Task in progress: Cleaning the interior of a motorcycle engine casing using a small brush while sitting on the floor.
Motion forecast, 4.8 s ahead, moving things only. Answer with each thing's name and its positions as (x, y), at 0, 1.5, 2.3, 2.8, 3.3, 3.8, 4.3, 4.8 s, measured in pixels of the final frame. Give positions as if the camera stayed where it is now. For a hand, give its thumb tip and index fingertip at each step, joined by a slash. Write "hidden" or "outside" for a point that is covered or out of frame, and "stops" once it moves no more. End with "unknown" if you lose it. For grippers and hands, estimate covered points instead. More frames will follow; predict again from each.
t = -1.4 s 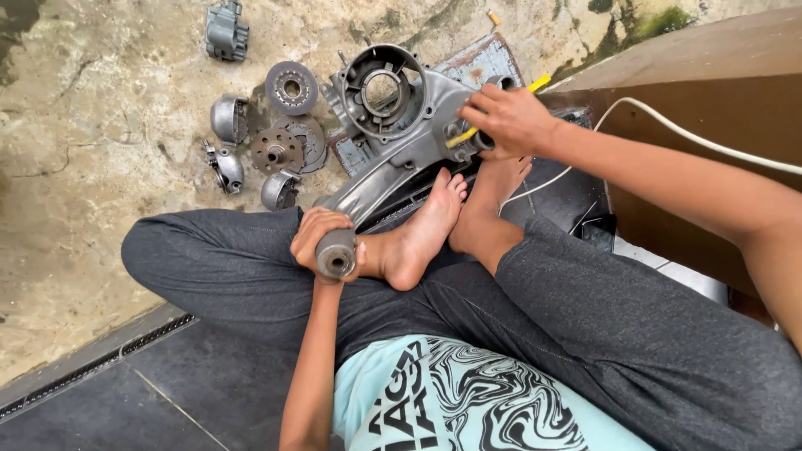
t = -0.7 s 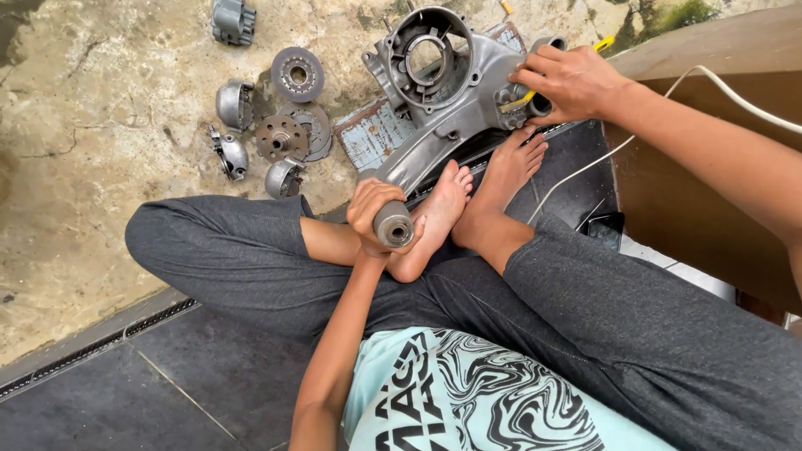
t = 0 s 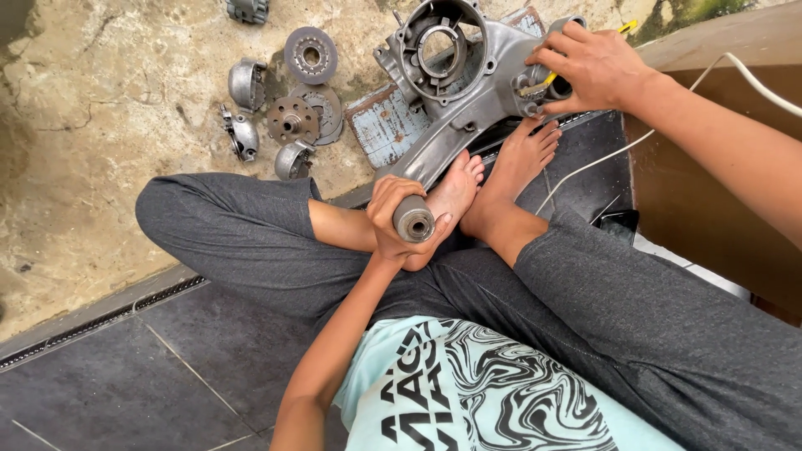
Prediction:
yellow-handled wire brush: (576, 63) (586, 55) (578, 40) (586, 55) (582, 56) (581, 53) (580, 56) (570, 45)
left hand: (447, 218)/(426, 198) (433, 227)/(419, 185) (453, 215)/(426, 169) (454, 217)/(428, 172) (469, 235)/(437, 185) (455, 224)/(433, 188) (441, 251)/(441, 200) (428, 234)/(441, 212)
right hand: (542, 104)/(535, 56) (552, 101)/(544, 48) (542, 83)/(544, 35) (538, 77)/(546, 45) (535, 77)/(537, 44) (536, 70)/(546, 44) (532, 71)/(544, 48) (532, 59)/(551, 51)

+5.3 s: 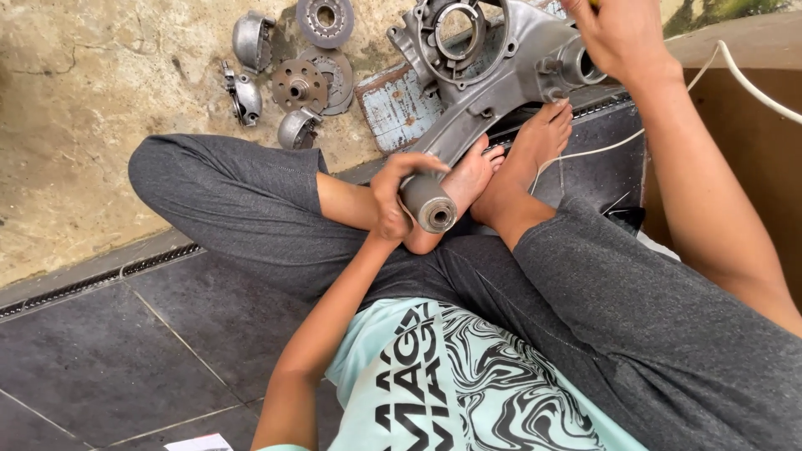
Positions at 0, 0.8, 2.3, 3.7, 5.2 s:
yellow-handled wire brush: (594, 5) (574, 30) (576, 26) (578, 29) (448, 201)
rusty round clutch plate with hub: (299, 86) (299, 86) (317, 77) hidden hidden
left hand: (389, 210)/(425, 161) (387, 110)/(424, 136) (312, 79)/(308, 63) (428, 116)/(423, 101) (433, 98)/(427, 88)
right hand: (559, 1)/(576, 18) (521, 31)/(536, 31) (523, 29)/(535, 29) (520, 33)/(537, 30) (429, 225)/(432, 203)

